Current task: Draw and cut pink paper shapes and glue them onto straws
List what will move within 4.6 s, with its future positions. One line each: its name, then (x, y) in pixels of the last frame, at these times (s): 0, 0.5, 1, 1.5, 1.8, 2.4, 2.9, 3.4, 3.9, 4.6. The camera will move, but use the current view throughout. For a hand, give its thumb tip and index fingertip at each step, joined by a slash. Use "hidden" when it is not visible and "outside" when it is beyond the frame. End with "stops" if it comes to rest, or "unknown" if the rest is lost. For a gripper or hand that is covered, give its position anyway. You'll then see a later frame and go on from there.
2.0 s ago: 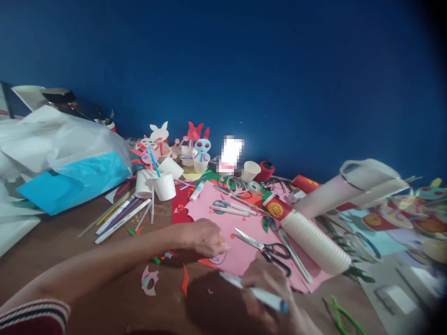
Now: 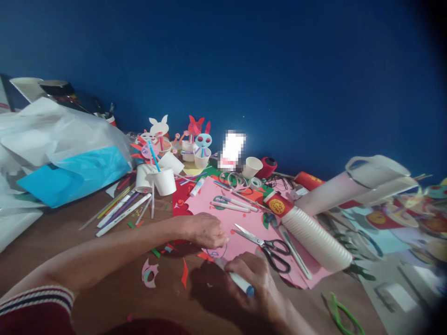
white marker with blue end: (236, 278) (286, 248) (264, 243) (282, 232) (282, 232) (282, 232) (282, 232) hidden hidden hidden
black-handled scissors: (262, 243) (262, 243) (262, 243) (261, 238) (263, 241) (267, 242) (262, 225) (259, 213) (247, 209) (277, 223)
large pink paper sheet: (229, 223) (227, 223) (224, 220) (224, 220) (225, 219) (226, 220) (225, 218) (225, 211) (224, 216) (224, 212)
left hand: (223, 244)/(211, 247) (223, 240)/(209, 248) (207, 231)/(195, 237) (203, 243)/(197, 247) (213, 241)/(204, 242) (213, 234)/(211, 227) (222, 240)/(227, 229) (222, 233)/(226, 219) (223, 240)/(228, 226) (233, 234)/(230, 231)
right hand: (231, 274)/(227, 276) (271, 241)/(266, 236) (255, 255)/(255, 234) (270, 243)/(265, 240) (277, 254)/(267, 243) (270, 259)/(258, 249) (264, 254)/(241, 227) (241, 229)/(245, 206) (244, 219)/(240, 212) (259, 238)/(252, 220)

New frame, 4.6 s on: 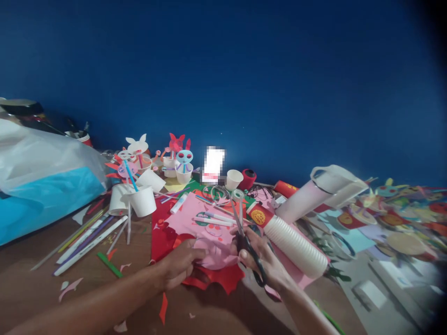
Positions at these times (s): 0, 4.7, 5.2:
left hand: (214, 253)/(213, 250) (220, 257)/(215, 273) (219, 260)/(213, 281)

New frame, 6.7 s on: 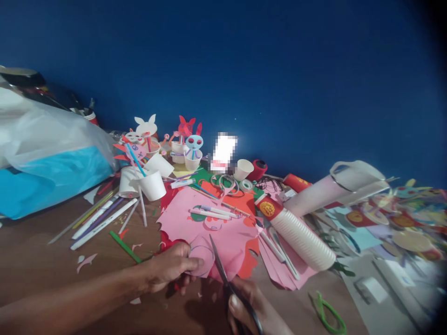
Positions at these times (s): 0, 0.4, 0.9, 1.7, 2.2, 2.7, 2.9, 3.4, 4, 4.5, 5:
black-handled scissors: (225, 279) (227, 281) (218, 281) (208, 279) (199, 279) (219, 220) (220, 166) (224, 164) (235, 162) (217, 169) (205, 173)
large pink paper sheet: (204, 225) (200, 226) (181, 234) (165, 238) (161, 241) (170, 211) stops
pink paper circle cutout: (200, 260) (196, 264) (179, 275) (161, 287) (160, 293) (159, 197) (176, 146) (191, 155) (203, 166) (188, 158) (183, 156)
left hand: (208, 261)/(193, 266) (202, 268)/(187, 275) (184, 282)/(162, 295) (164, 296)/(145, 295) (158, 305)/(144, 311) (163, 199)/(156, 219) (188, 150)/(189, 159) (202, 158)/(203, 161) (213, 168)/(216, 169) (202, 156)/(203, 160) (195, 156)/(192, 161)
right hand: (231, 299)/(219, 305) (238, 304)/(227, 310) (228, 303)/(221, 304) (218, 303)/(213, 302) (207, 307)/(204, 301) (248, 263)/(203, 236) (212, 183)/(208, 166) (218, 170)/(214, 164) (215, 174)/(221, 167) (208, 179)/(207, 170) (198, 189)/(195, 180)

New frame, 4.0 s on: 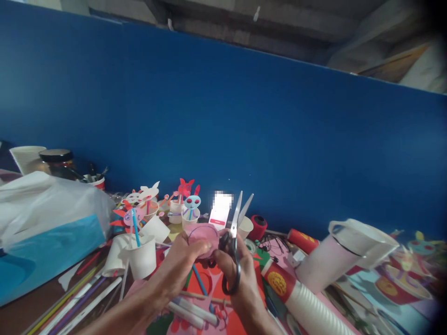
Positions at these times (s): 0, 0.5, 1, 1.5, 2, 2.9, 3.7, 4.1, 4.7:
black-handled scissors: (233, 234) (217, 241) (204, 247) (205, 249) stops
pink paper circle cutout: (203, 239) (188, 230) (184, 228) (185, 231) (185, 232) stops
left hand: (213, 241)/(216, 242) (202, 228)/(202, 232) (195, 227)/(192, 234) (197, 229)/(193, 238) (198, 228)/(194, 236) (199, 233)/(194, 239) (198, 233)/(193, 240) (199, 228)/(199, 233) (197, 231)/(200, 233)
right hand: (215, 250)/(220, 239) (208, 256)/(207, 241) (198, 270)/(195, 256) (195, 275)/(194, 258) (194, 272)/(194, 254) (196, 276)/(197, 262) stops

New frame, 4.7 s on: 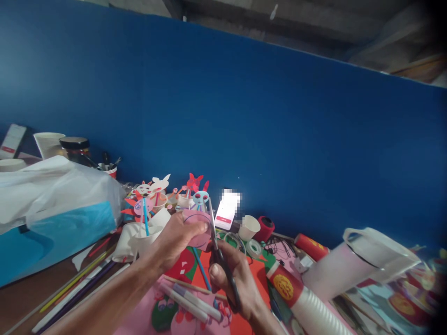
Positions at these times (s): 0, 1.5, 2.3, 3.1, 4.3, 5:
left hand: (209, 225)/(211, 227) (204, 235)/(203, 237) (209, 226)/(208, 230) (202, 231)/(203, 229) (209, 223)/(206, 224) (208, 224)/(207, 225)
right hand: (210, 269)/(205, 254) (207, 277)/(204, 259) (209, 266)/(209, 252) (205, 279)/(203, 260) (207, 270)/(205, 250) (206, 272)/(204, 254)

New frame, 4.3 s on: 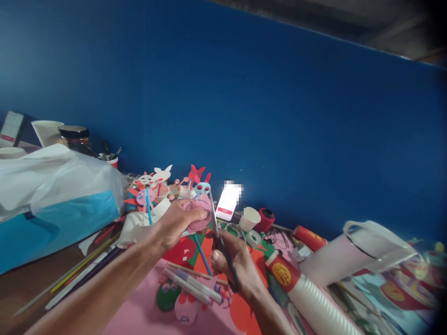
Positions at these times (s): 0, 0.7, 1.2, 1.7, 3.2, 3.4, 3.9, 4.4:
right hand: (210, 257)/(207, 238) (209, 258)/(206, 242) (212, 255)/(206, 242) (211, 258)/(207, 242) (212, 257)/(206, 246) (209, 260)/(205, 247) (209, 262)/(204, 249) (213, 254)/(208, 244)

